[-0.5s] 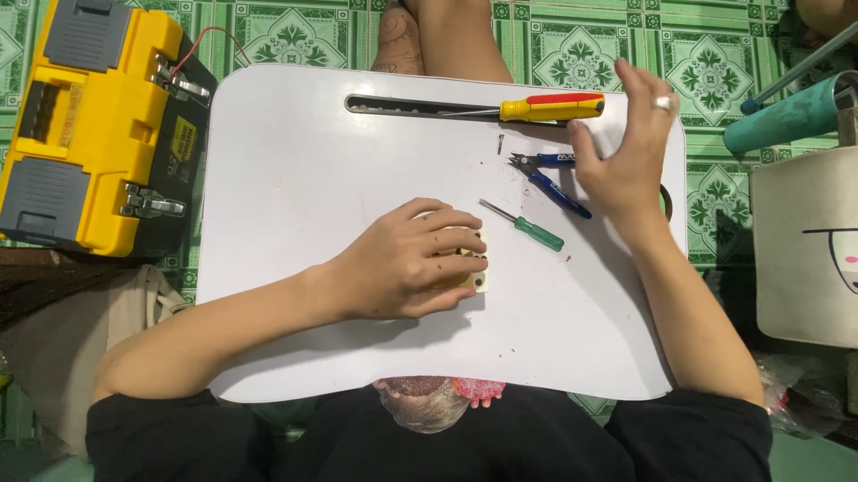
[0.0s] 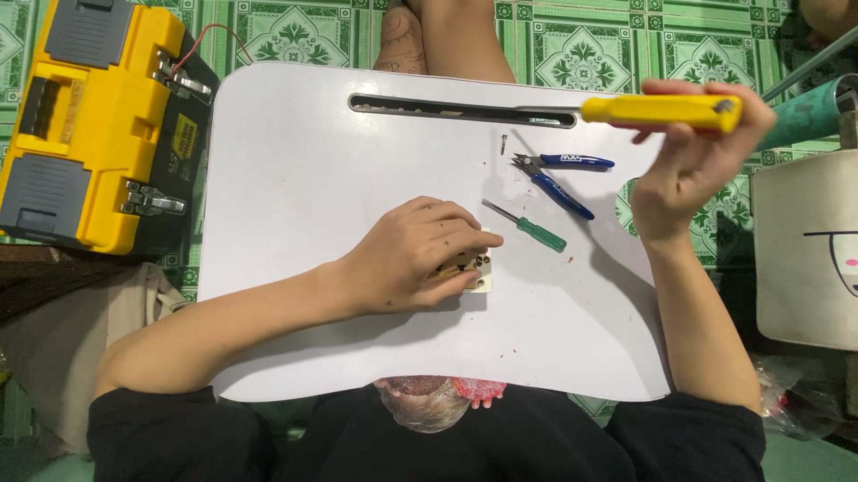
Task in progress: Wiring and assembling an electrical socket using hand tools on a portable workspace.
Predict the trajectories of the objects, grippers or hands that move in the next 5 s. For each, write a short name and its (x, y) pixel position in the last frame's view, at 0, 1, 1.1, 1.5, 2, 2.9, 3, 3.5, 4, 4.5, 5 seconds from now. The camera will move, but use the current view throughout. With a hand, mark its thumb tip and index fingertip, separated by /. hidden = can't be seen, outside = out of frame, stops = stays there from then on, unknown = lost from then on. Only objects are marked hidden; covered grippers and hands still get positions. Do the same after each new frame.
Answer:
yellow and red screwdriver: (641, 112) (640, 226) (625, 236) (608, 253) (559, 281) (531, 234) (525, 233) (494, 224) (539, 218) (566, 223) (547, 196)
left hand: (470, 273)/(496, 242) (476, 262)/(493, 233) (476, 262)/(493, 234) (474, 261)/(491, 237) (474, 259)/(486, 233) (485, 267)/(492, 237) (487, 269)/(494, 238) (488, 273)/(481, 247) (482, 265)/(497, 234) (472, 261)/(499, 229) (471, 261)/(496, 235)
right hand: (676, 120)/(699, 88) (598, 261)/(576, 208) (579, 272)/(561, 218) (535, 284)/(537, 221) (505, 275)/(492, 264) (495, 261)/(501, 257) (492, 261)/(501, 256) (483, 259)/(489, 240) (489, 255)/(492, 254) (497, 256)/(485, 239) (494, 247)/(485, 240)

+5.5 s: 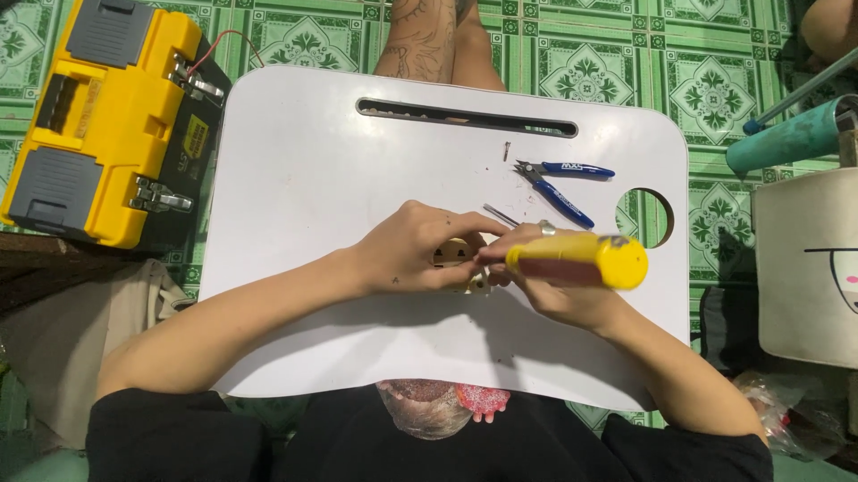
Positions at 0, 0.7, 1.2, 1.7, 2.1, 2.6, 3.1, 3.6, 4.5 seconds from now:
yellow and red screwdriver: (566, 260) (568, 220) (555, 229) (561, 226) (554, 249) (576, 221) (552, 212) (566, 206) (553, 239)
left hand: (478, 264)/(508, 235) (478, 267)/(511, 238) (481, 263)/(515, 218) (474, 260)/(510, 206) (474, 260)/(509, 206) (475, 261)/(508, 211) (473, 260)/(508, 215) (473, 264)/(510, 218) (479, 267)/(510, 222)
right hand: (499, 265)/(485, 255) (496, 260)/(485, 242) (499, 263)/(487, 247) (502, 259)/(497, 245) (494, 266)/(489, 250) (494, 261)/(482, 235) (497, 251)/(486, 241) (495, 251)/(489, 242) (496, 265)/(484, 246)

